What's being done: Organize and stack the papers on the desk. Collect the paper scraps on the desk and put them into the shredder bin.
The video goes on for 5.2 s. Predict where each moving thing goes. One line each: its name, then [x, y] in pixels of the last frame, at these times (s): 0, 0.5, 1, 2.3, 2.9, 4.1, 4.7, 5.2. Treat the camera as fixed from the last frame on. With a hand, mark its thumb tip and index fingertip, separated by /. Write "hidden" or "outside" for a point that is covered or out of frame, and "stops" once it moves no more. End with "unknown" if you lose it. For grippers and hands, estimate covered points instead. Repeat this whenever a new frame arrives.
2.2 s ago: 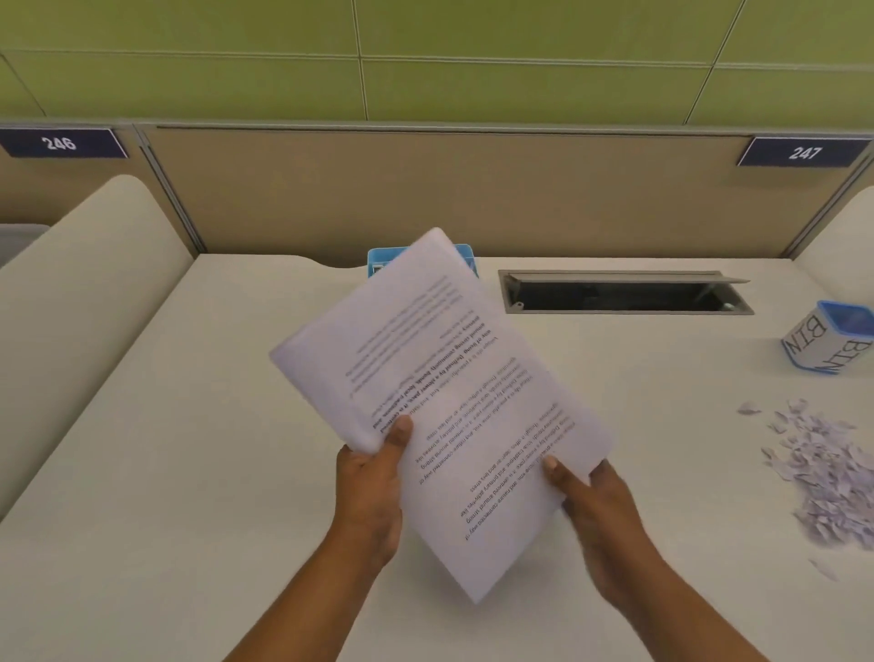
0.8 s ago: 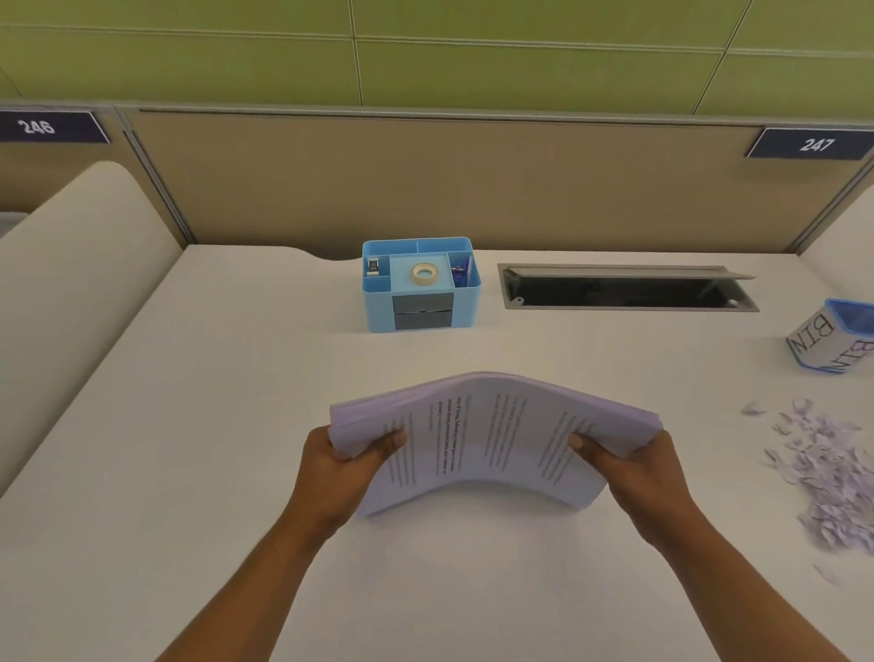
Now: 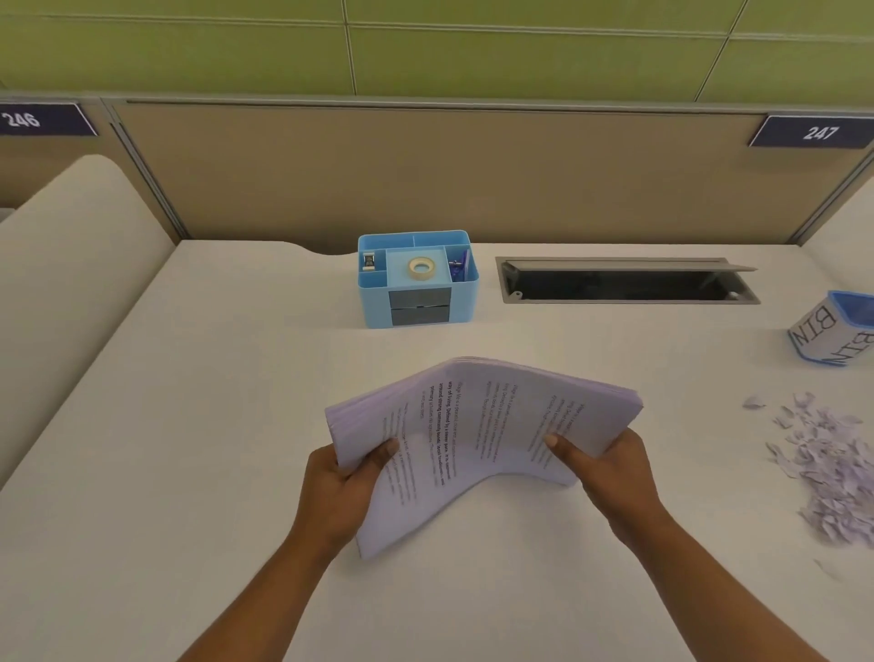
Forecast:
stack of printed papers: [478, 426] [419, 418] [440, 443] [415, 431] [397, 418] stops
left hand: [392, 442]/[393, 426] [382, 465]/[373, 450] [329, 493]/[339, 473] [345, 469]/[319, 447] [361, 495]/[327, 453] [521, 540]/[471, 477] [584, 539]/[546, 465] [710, 554]/[672, 478]
right hand: [545, 436]/[560, 406] [509, 470]/[492, 448] [513, 473]/[501, 445] [466, 436]/[487, 404] [451, 479]/[475, 425] [599, 541]/[605, 473] [679, 550]/[710, 500] [830, 556]/[847, 519]

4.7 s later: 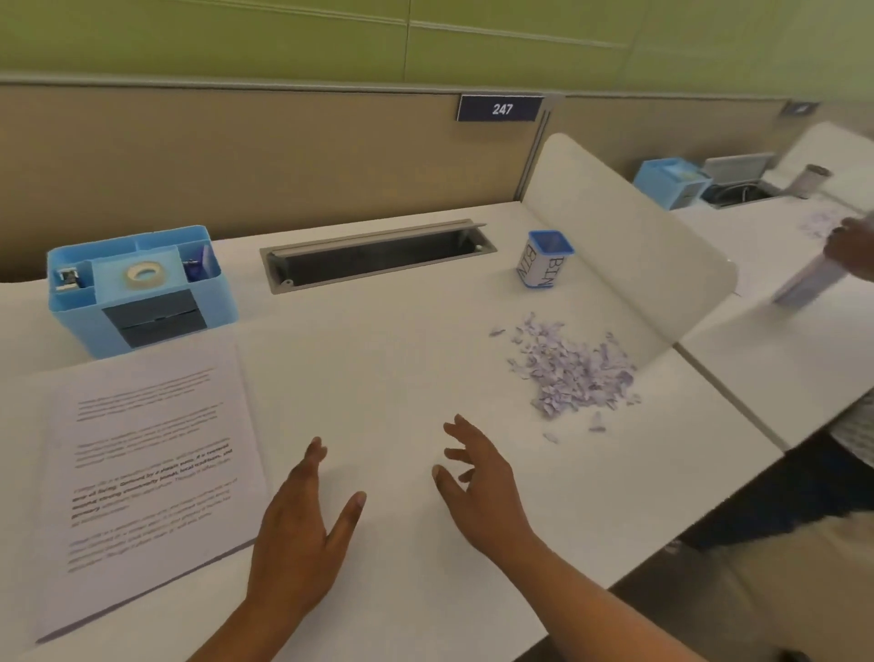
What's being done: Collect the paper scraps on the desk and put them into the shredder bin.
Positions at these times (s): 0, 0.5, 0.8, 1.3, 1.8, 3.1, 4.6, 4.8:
bunch of torn paper scraps: [569, 371] [569, 371] [569, 371] [563, 374] [566, 372] [581, 364] [584, 354] [584, 354]
left hand: [358, 495]/[317, 441] [464, 462]/[432, 412] [546, 410]/[511, 374] [566, 399]/[548, 374] [537, 381]/[539, 374] [560, 300]/[564, 298] [539, 240]/[531, 237] [535, 241]/[534, 234]
right hand: [437, 469]/[450, 419] [539, 430]/[544, 398] [598, 384]/[593, 364] [631, 350]/[624, 338] [624, 348]/[618, 335] [604, 316]/[604, 318] [545, 236]/[539, 232] [543, 235]/[538, 233]

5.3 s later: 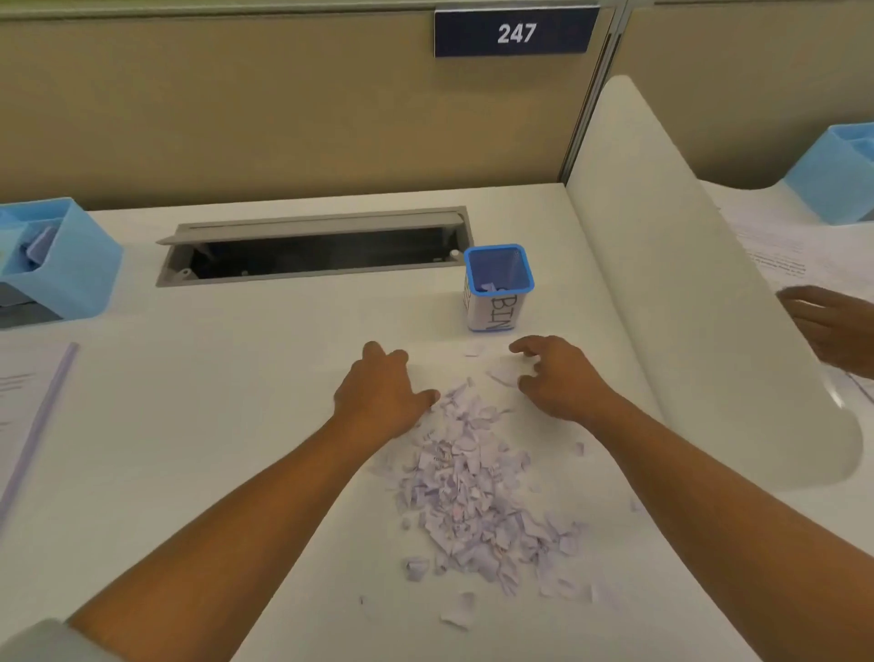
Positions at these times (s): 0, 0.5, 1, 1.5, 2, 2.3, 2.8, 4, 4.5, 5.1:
bunch of torn paper scraps: [471, 491] [468, 494] [465, 509] [464, 500] [484, 322] [503, 265] [472, 504] stops
left hand: [439, 389]/[402, 359] [440, 463]/[431, 426] [398, 433]/[407, 424] [419, 412]/[421, 400] [471, 306]/[468, 297] [494, 246]/[487, 245] [492, 265]/[492, 261] [493, 271]/[493, 245] [483, 304]/[474, 281] [403, 574]/[380, 453]
right hand: [525, 382]/[513, 354] [460, 447]/[468, 399] [449, 454]/[446, 413] [480, 430]/[467, 424] [498, 332]/[497, 326] [525, 245]/[523, 246] [502, 264]/[511, 261] [517, 265]/[519, 252] [545, 307]/[527, 290] [604, 551]/[626, 475]

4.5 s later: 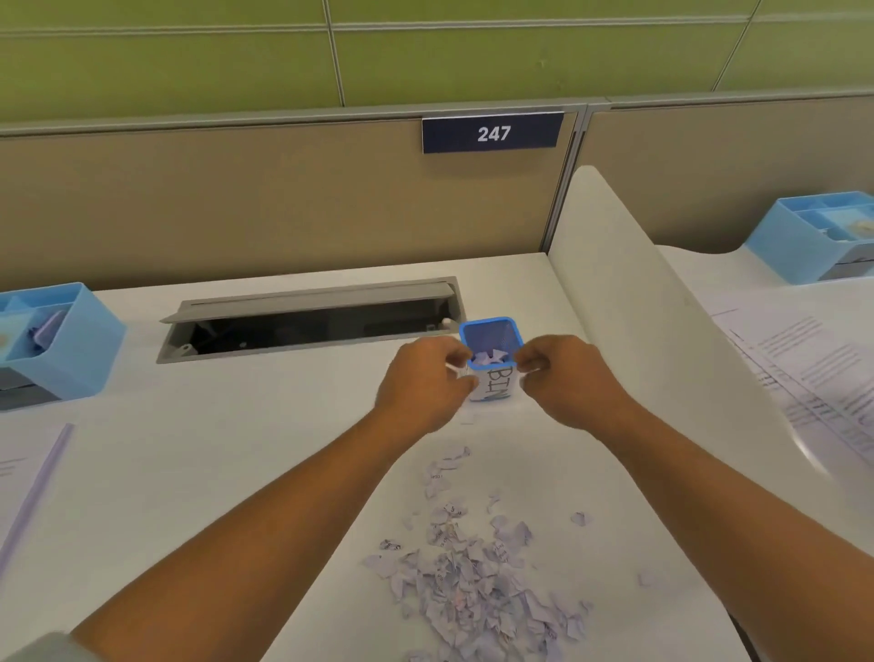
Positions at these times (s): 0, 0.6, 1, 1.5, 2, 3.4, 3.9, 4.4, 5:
bunch of torn paper scraps: [471, 584] [471, 584] [474, 586] [488, 585] [479, 595] [492, 420] [493, 340] [492, 339] [483, 578]
left hand: [475, 377]/[466, 354] outside/[377, 533] outside/[412, 572] [464, 624]/[461, 572] [427, 585]/[440, 568] [474, 419]/[476, 408] [479, 333]/[484, 325] [478, 342]/[485, 321] [473, 336]/[472, 323]
right hand: [535, 377]/[517, 361] [615, 636]/[629, 547] outside/[542, 578] [517, 612]/[526, 549] [501, 591]/[490, 529] [516, 428]/[514, 418] [509, 331]/[506, 329] [498, 330]/[501, 318] [536, 340]/[520, 335]

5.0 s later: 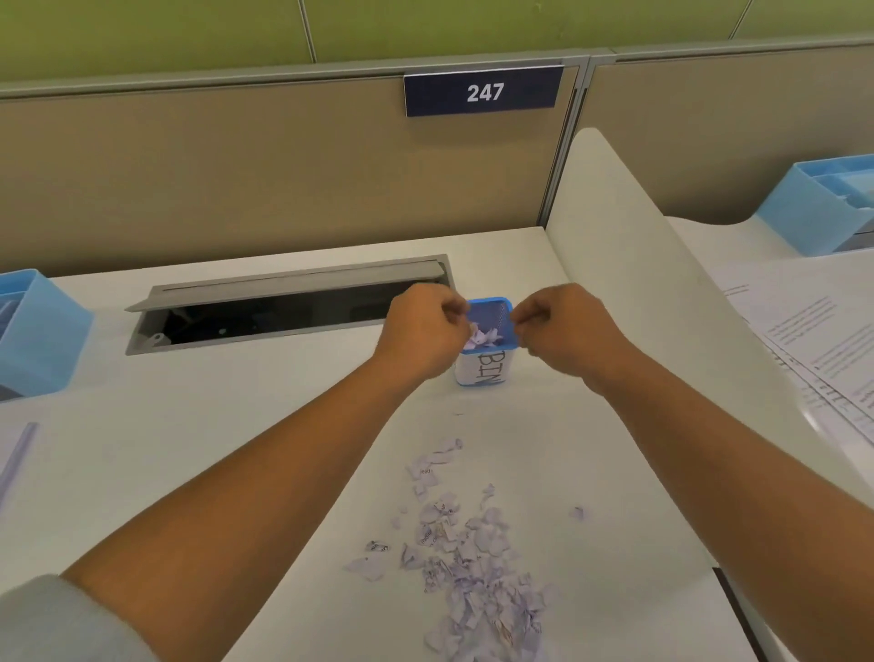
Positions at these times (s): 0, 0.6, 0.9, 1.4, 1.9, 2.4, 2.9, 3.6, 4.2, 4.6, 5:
bunch of torn paper scraps: [475, 580] [469, 584] [477, 609] [460, 588] [475, 575] [472, 568] [469, 562] [479, 459] [488, 327] [487, 323] [474, 562]
left hand: [462, 321]/[462, 306] [354, 587]/[383, 541] outside/[383, 574] [419, 626]/[406, 585] [441, 598]/[430, 502] [420, 556]/[434, 543] [418, 540]/[426, 529] [449, 464]/[452, 460] [479, 328]/[478, 324] [480, 326]/[471, 315] [468, 330]/[462, 315]
right hand: [532, 324]/[515, 319] [525, 582]/[512, 539] outside/[505, 558] [487, 630]/[505, 550] outside/[508, 567] [488, 617]/[482, 555] [508, 590]/[493, 590] [507, 477]/[503, 494] [501, 314]/[503, 313] [488, 313]/[498, 313] [491, 318]/[492, 308]

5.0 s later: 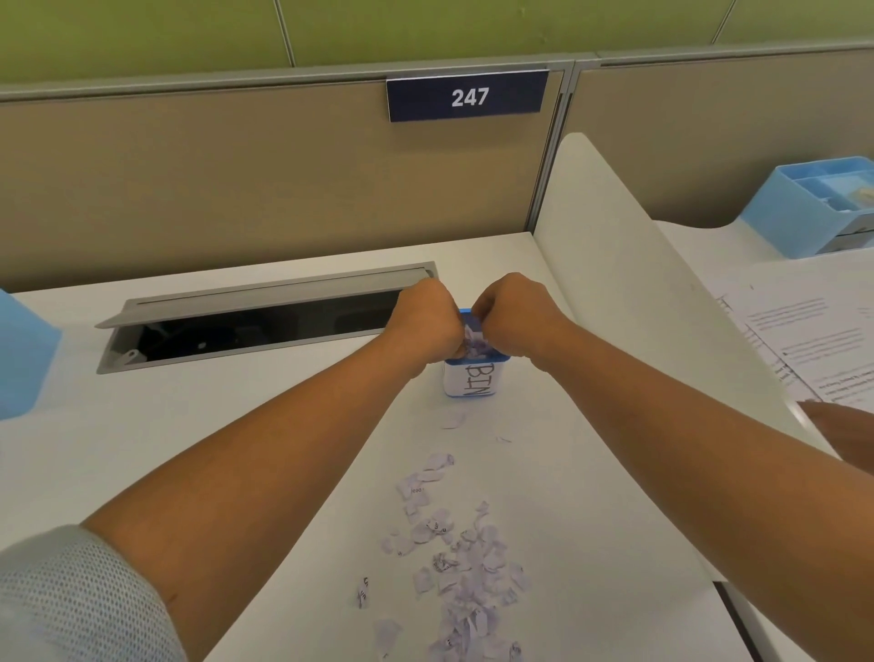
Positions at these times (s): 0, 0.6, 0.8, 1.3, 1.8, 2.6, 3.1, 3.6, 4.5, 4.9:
bunch of torn paper scraps: [467, 573] [467, 573] [470, 586] [466, 595] [458, 583] [449, 597] [451, 591] [458, 575] [476, 336] [480, 330]
left hand: [458, 340]/[451, 325] [422, 437]/[440, 398] [416, 481]/[456, 435] [386, 572]/[395, 526] [412, 616]/[403, 564] [404, 630]/[408, 629] [400, 603]/[401, 597] [420, 532]/[416, 528] [466, 332]/[458, 328] [472, 335]/[451, 325]
right hand: [481, 328]/[482, 317] [534, 436]/[515, 410] [513, 484]/[488, 452] [491, 621]/[504, 525] outside/[481, 570] [468, 624]/[451, 566] [491, 589]/[470, 578] [477, 533]/[476, 536] [482, 321]/[487, 316] [480, 318]/[493, 313]

